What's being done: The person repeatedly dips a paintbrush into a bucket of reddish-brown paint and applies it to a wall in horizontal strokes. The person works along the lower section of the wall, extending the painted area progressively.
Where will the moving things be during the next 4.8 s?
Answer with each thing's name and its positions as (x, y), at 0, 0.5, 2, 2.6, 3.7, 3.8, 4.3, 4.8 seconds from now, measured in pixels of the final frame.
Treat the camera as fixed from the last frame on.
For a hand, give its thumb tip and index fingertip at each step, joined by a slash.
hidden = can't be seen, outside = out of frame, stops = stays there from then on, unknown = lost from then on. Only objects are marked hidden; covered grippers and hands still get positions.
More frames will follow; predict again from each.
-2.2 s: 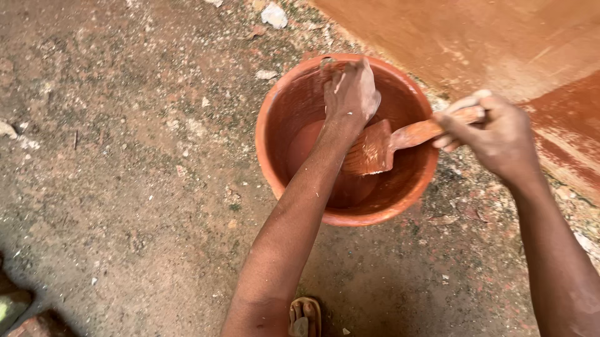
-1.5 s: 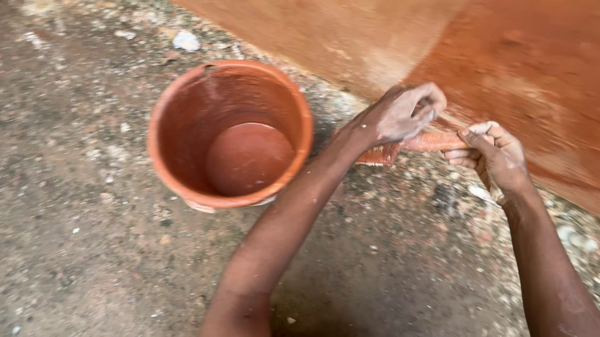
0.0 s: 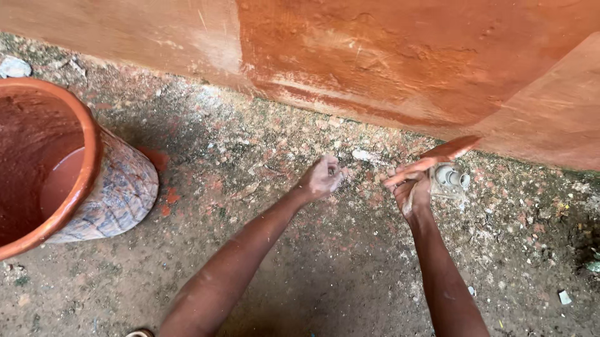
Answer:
wide paint-covered paintbrush: (434, 160) (399, 138) (414, 123) (308, 80) (285, 108) (296, 95) (297, 92) (290, 113)
left hand: (333, 154)/(341, 161) (309, 145)/(320, 154) (331, 131)/(316, 113) (275, 84)/(269, 81) (231, 74)/(235, 73) (234, 76)/(235, 76) (234, 80)/(236, 86) (239, 93)/(240, 97)
right hand: (410, 172)/(406, 166) (384, 151)/(374, 156) (419, 145)/(400, 144) (307, 115)/(320, 102) (291, 142)/(304, 121) (299, 131)/(314, 111) (285, 123)/(305, 106) (284, 147)/(298, 131)

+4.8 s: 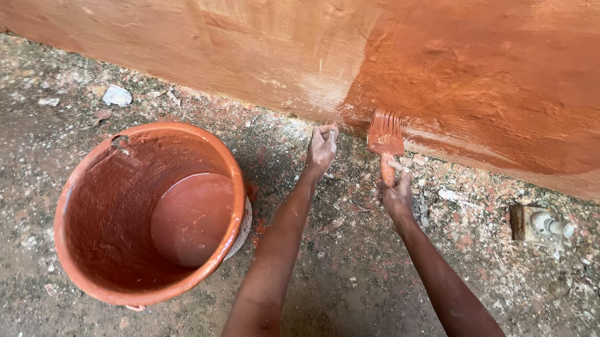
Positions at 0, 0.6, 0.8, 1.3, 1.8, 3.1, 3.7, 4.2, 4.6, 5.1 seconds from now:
wide paint-covered paintbrush: (386, 150) (390, 173) (369, 183) (378, 177) (360, 161) (450, 154) (391, 141) (343, 143) (382, 123) (368, 122)
left hand: (334, 130)/(332, 132) (344, 135)/(337, 139) (336, 141)/(336, 138) (321, 122)/(325, 122) (326, 123)/(330, 120) (322, 131)/(321, 123) (317, 126)/(317, 121) (312, 126)/(308, 133) (318, 128)/(313, 136) (317, 128)/(315, 136)
right hand: (380, 185)/(393, 168) (382, 211)/(393, 197) (369, 212)/(369, 204) (363, 206)/(371, 202) (360, 190)/(375, 185) (434, 181)/(447, 178) (383, 174)/(395, 164) (347, 173)/(358, 157) (359, 154)/(384, 145) (362, 140)/(369, 137)

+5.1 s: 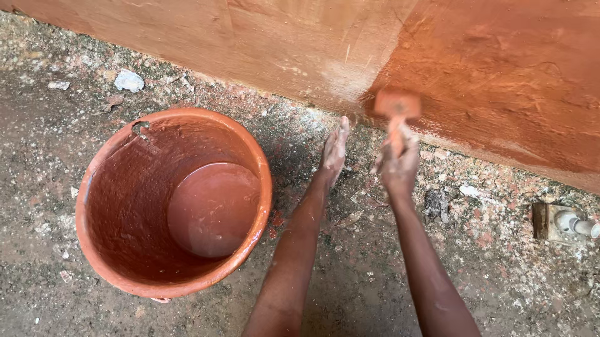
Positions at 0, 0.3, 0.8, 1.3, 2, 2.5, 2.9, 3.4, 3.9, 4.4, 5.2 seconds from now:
wide paint-covered paintbrush: (397, 114) (402, 97) (392, 112) (384, 131) (418, 160) (425, 149) (402, 143) (410, 156) (547, 181) (571, 206) (517, 160)
left hand: (341, 121)/(334, 128) (342, 120)/(336, 129) (343, 120)/(342, 128) (342, 118)/(333, 125) (336, 125)/(327, 131) (340, 121)/(334, 125) (345, 121)/(341, 123) (375, 126)/(368, 119) (423, 140)/(408, 131) (449, 148)/(438, 146) (407, 132)/(397, 131)
right hand: (390, 133)/(396, 130) (390, 134)/(399, 125) (387, 125)/(384, 122) (380, 149)/(386, 144) (401, 173)/(409, 176) (403, 166)/(419, 166) (414, 164)/(407, 163) (415, 187)/(422, 171) (525, 196)/(527, 191) (551, 205)/(558, 206) (497, 183)/(509, 173)

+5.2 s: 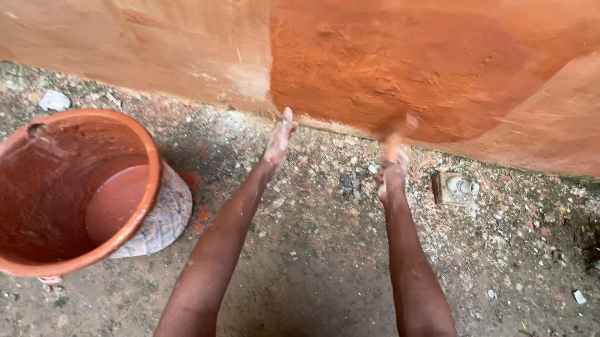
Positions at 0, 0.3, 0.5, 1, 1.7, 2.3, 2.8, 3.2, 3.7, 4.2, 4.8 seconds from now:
wide paint-covered paintbrush: (395, 139) (369, 125) (396, 142) (383, 68) (376, 38) (367, 37) (510, 57) (361, 36) (317, 32) (303, 28) (293, 18)
left hand: (285, 113)/(294, 119) (277, 102)/(290, 112) (263, 99)/(277, 111) (276, 93)/(296, 103) (281, 67)/(299, 63) (300, 71)/(306, 67) (279, 63)/(289, 60) (330, 77)/(319, 71) (318, 88)/(315, 71) (290, 68)/(288, 56) (302, 74)/(286, 51)
right hand: (382, 158)/(393, 150) (372, 157)/(377, 147) (386, 145)/(382, 144) (403, 102)/(402, 88) (393, 76)/(394, 61) (357, 85)/(378, 66) (487, 90)/(504, 92) (350, 76)/(369, 66) (301, 130)/(325, 69) (336, 122)/(342, 93) (343, 113)/(347, 86)

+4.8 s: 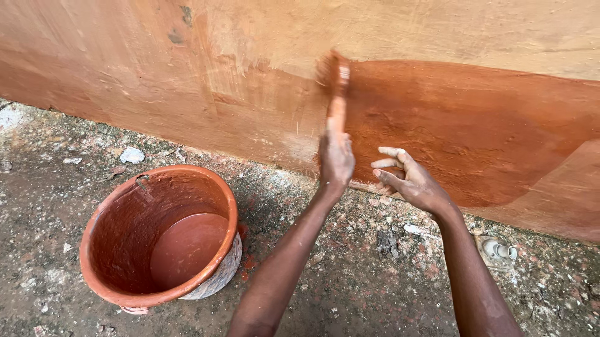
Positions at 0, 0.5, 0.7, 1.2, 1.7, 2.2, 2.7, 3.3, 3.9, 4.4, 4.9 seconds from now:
wide paint-covered paintbrush: (338, 95) (321, 93) (298, 93) (382, 101) (398, 110) (599, 171) (408, 120) (513, 121) (517, 119) (430, 101) (474, 116)
left hand: (344, 137)/(331, 119) (305, 122)/(315, 113) (308, 129)/(290, 117) (386, 144)/(370, 121) (385, 148)/(381, 131) (350, 140)/(344, 127) (377, 148)/(371, 136) (340, 137)/(334, 128) (343, 135)/(338, 128) (343, 139)/(335, 131) (339, 142)/(332, 133)
right hand: (380, 171)/(382, 148) (389, 170)/(392, 150) (391, 171)/(392, 151) (392, 158)/(401, 136) (409, 144)/(413, 132) (589, 184)/(584, 184) (433, 155)/(431, 144) (517, 148)/(500, 139) (530, 148)/(521, 148) (417, 133)/(420, 124) (480, 151)/(491, 141)

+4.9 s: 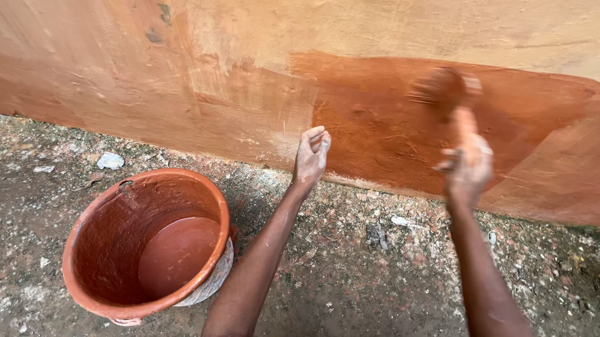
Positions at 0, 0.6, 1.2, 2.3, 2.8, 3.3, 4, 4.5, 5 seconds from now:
wide paint-covered paintbrush: (460, 108) (391, 102) (360, 108) (346, 89) (298, 79) (348, 92) (364, 102) (513, 120) (587, 129)
left hand: (329, 138)/(321, 129) (349, 141)/(338, 126) (362, 145)/(345, 125) (346, 125)/(342, 119) (292, 121)/(285, 109) (355, 124)/(339, 107) (370, 163)/(364, 123) (364, 149)/(356, 130) (380, 172)/(375, 153)
right hand: (467, 142)/(477, 132) (384, 132)/(390, 122) (377, 140)/(360, 131) (409, 146)/(386, 154) (419, 143)/(394, 151) (405, 149)/(387, 156) (365, 144)/(370, 129) (506, 161)/(515, 153) (570, 186)/(588, 176)

